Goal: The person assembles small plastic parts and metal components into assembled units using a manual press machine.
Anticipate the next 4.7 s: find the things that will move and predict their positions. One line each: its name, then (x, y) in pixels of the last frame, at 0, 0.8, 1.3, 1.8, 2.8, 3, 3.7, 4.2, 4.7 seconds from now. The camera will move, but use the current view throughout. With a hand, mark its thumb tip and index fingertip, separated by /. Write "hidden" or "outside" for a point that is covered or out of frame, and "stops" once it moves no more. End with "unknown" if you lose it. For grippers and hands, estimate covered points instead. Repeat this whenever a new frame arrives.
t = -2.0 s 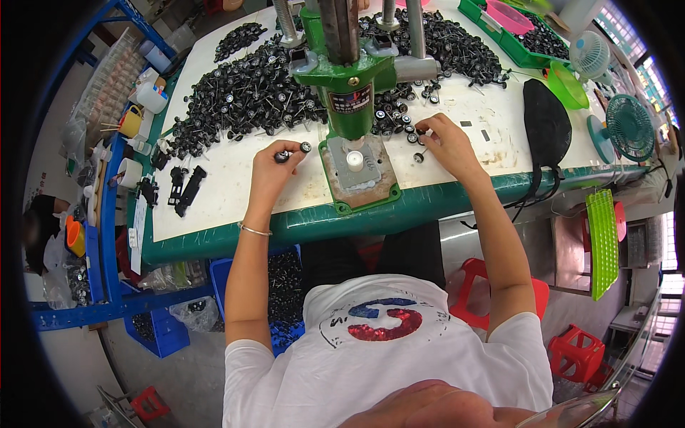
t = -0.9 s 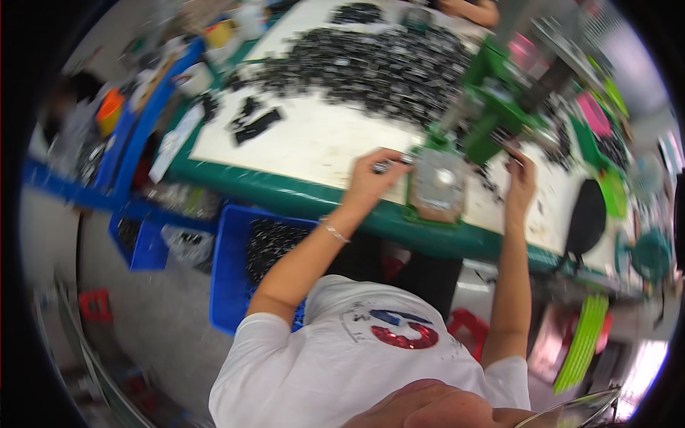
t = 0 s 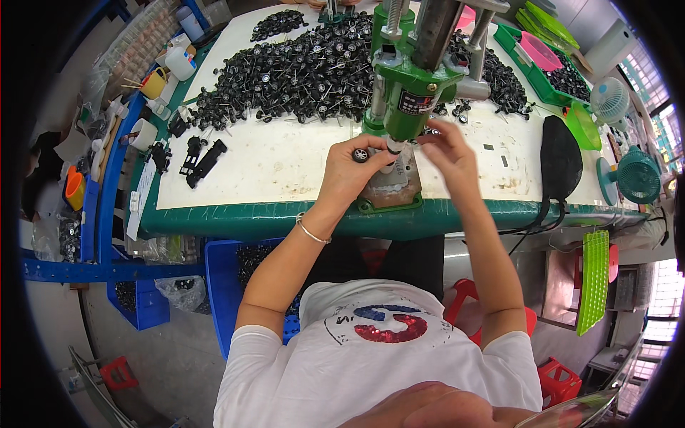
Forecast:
metal press lever: (479, 41) (489, 57) (493, 69) (507, 80) (478, 53) stops
black wheel on axle: (361, 155) (361, 152) (360, 154) (360, 157) (318, 155) (324, 161) (362, 189) (337, 158) (344, 158)
black wheel on axle: (392, 151) (388, 152) hidden hidden (331, 154) (336, 159) (369, 182) (347, 151) (356, 152)
black wheel on axle: (458, 165) (458, 165) (458, 165) (458, 165) (458, 165) (458, 165) (390, 176) (365, 142) (374, 143)
small black wheel: hidden hidden hidden hidden hidden hidden hidden (420, 152) (386, 161)
left hand: (392, 156)/(390, 150) (391, 155)/(388, 150) (389, 156)/(387, 152) (390, 156)/(387, 153) (343, 143)/(344, 142) (354, 155)/(353, 154) (386, 185)/(384, 175) (369, 154)/(365, 151) (378, 154)/(373, 150)
right hand: (426, 145)/(426, 124) outside outside/(533, 0) (600, 56)/(572, 78) (493, 63)/(486, 56) (464, 145)/(465, 129) (433, 169)/(428, 159) (424, 154)/(421, 143) (393, 155)/(392, 150)

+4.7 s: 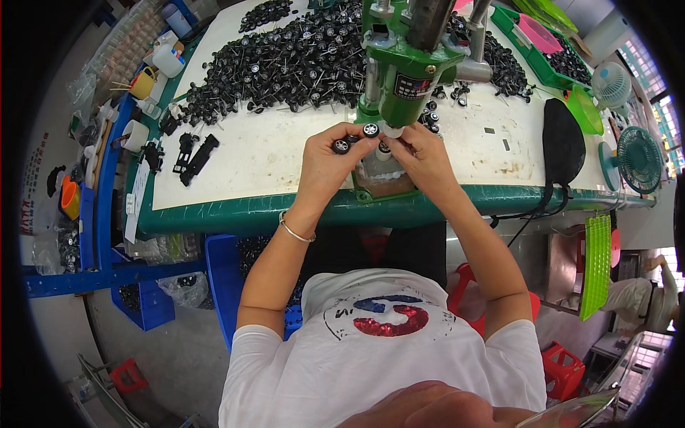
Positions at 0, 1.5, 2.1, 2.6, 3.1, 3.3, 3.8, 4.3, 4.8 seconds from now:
metal press lever: (478, 30) (501, 53) (502, 57) (488, 29) (480, 32) stops
black wheel on axle: (340, 147) (360, 142) (359, 143) (368, 138) (237, 249) hidden hidden hidden hidden
black wheel on axle: (352, 140) (370, 138) (368, 138) (377, 132) (251, 248) hidden hidden hidden hidden
black wheel on axle: (370, 131) (386, 137) (386, 142) hidden hidden hidden hidden hidden hidden
black wheel on axle: hidden (438, 138) (438, 138) (438, 138) (438, 138) (438, 138) (413, 150) (364, 142) (374, 140)
small black wheel: hidden hidden hidden hidden hidden hidden hidden (438, 138) (387, 145)
left hand: (375, 142)/(370, 137) (386, 142)/(383, 138) (385, 144)/(381, 137) (393, 141)/(390, 126) (249, 257)/(249, 242) (241, 253)/(235, 234) (400, 183)/(401, 175) (373, 156)/(374, 147) unknown

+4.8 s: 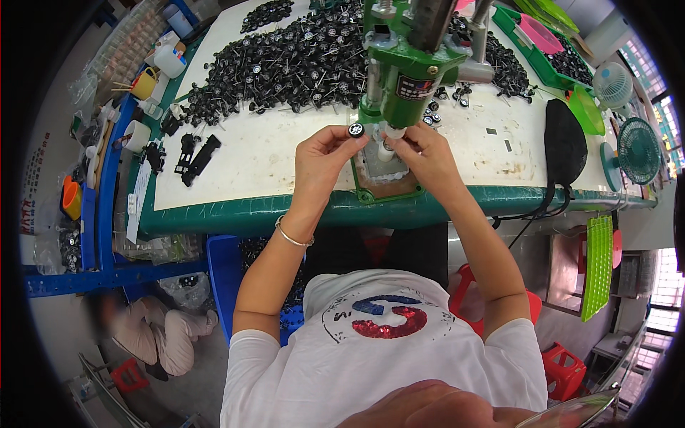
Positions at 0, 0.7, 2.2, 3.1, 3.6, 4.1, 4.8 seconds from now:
metal press lever: (479, 30) (479, 30) (547, 59) (476, 34) stops
black wheel on axle: (375, 141) (390, 137) (387, 146) (354, 147) (379, 161) (334, 146) (340, 145)
black wheel on axle: hidden hidden hidden (424, 125) (400, 151) (354, 131) (362, 130)
right hand: (392, 143)/(390, 136) (463, 70)/(447, 67) (609, 54)/(574, 62) (424, 127)/(430, 122) (431, 136)/(428, 131) (403, 154)/(401, 137) (390, 143)/(389, 137)

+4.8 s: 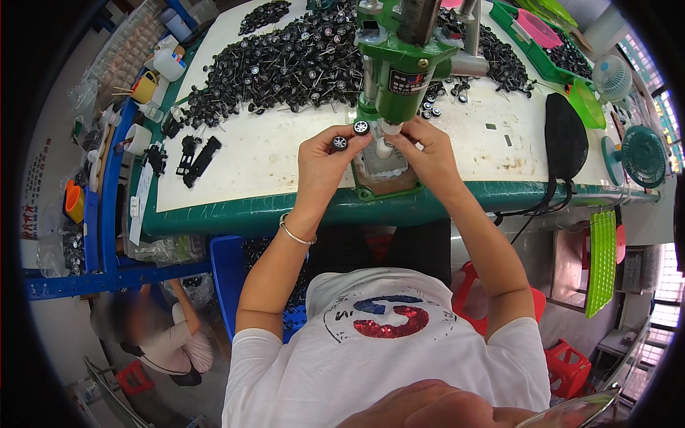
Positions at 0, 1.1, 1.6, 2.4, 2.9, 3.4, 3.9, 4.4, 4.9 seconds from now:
metal press lever: (473, 28) (481, 29) (482, 37) (490, 33) (472, 27) stops
black wheel on axle: (339, 142) (371, 134) (365, 139) (372, 135) (338, 148) (369, 165) (349, 161) (327, 147) (341, 144)
black wheel on axle: (361, 127) (394, 136) (388, 136) (367, 140) (352, 144) (382, 159) (358, 154) (334, 139) (354, 136)
black wheel on axle: hidden hidden hidden hidden (426, 112) (404, 152) (381, 150) (358, 129) (374, 129)
small black wheel: hidden hidden hidden hidden hidden hidden (430, 113) (390, 142) (384, 144)
left hand: (366, 139)/(364, 130) (394, 137)/(391, 126) (390, 140)/(386, 129) (396, 136)/(392, 126) (371, 143)/(378, 146) (406, 166)/(400, 158) (384, 158)/(382, 152) (362, 137)/(360, 134) (379, 139)/(375, 131)
right hand: (389, 140)/(388, 133) outside unknown

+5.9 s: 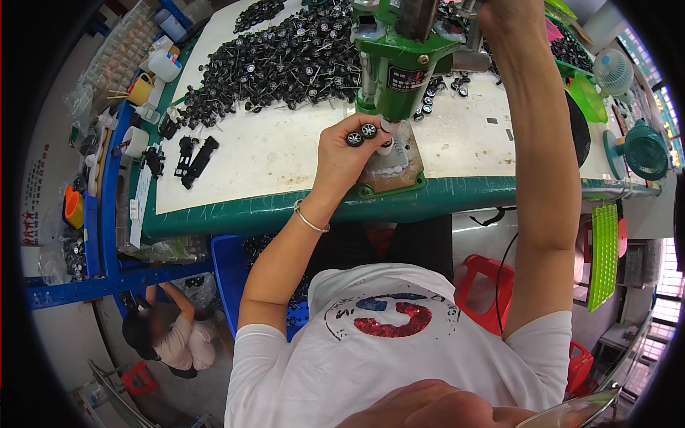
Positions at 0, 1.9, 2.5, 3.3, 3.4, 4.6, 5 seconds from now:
metal press lever: (476, 26) (503, 55) (560, 50) (478, 15) stops
black wheel on axle: (354, 139) (356, 142) (355, 145) (326, 140) (316, 144) hidden hidden
black wheel on axle: (368, 131) (368, 133) (366, 134) (334, 132) (325, 136) hidden hidden
black wheel on axle: (386, 131) hidden (386, 137) (349, 121) (340, 125) hidden hidden
left hand: (389, 134)/(385, 127) (389, 139)/(385, 131) (387, 138)/(382, 131) (349, 127)/(348, 123) (338, 138)/(337, 133) (323, 91)/(321, 83) (310, 139)/(307, 133)

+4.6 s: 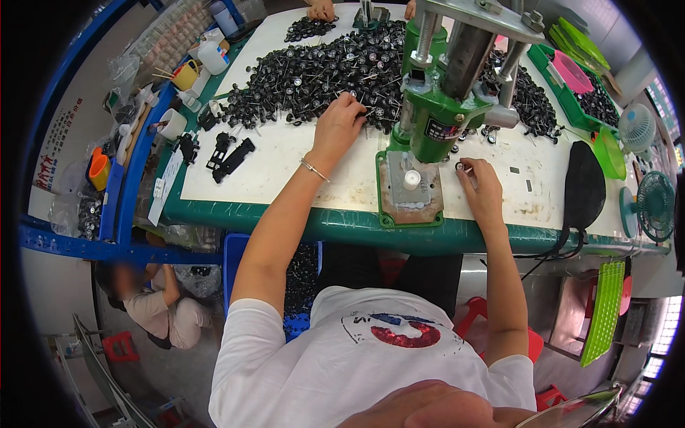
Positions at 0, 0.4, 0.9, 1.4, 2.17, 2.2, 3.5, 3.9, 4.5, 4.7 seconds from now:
metal press lever: (512, 73) (512, 73) (512, 73) (512, 73) (512, 73) (512, 73) (521, 102) (568, 115) (566, 107) (514, 59)
black wheel on axle: hidden (327, 158) (341, 146) (379, 158) (390, 154) (391, 155) (415, 170) (416, 172) (421, 169) (405, 154)
small black wheel: (460, 166) (458, 168) (431, 167) (412, 176) (413, 173) (413, 174) (413, 178) (414, 181) (413, 175) (413, 173)
left hand: (361, 117)/(361, 109) (342, 161)/(340, 155) (347, 150)/(347, 145) (379, 167)/(381, 158) (390, 166)/(392, 160) (392, 167)/(393, 160) (416, 171)/(416, 167) (416, 174)/(416, 162) (423, 171)/(423, 153) (411, 163)/(410, 148)
right hand: (461, 173)/(464, 164) (460, 175)/(464, 164) (436, 175)/(438, 160) (416, 182)/(420, 172) (415, 167)/(418, 162) (416, 166)/(418, 162) outside/(552, 21) (628, 142)/(602, 139) (600, 73)/(578, 88) (538, 3)/(520, 4)

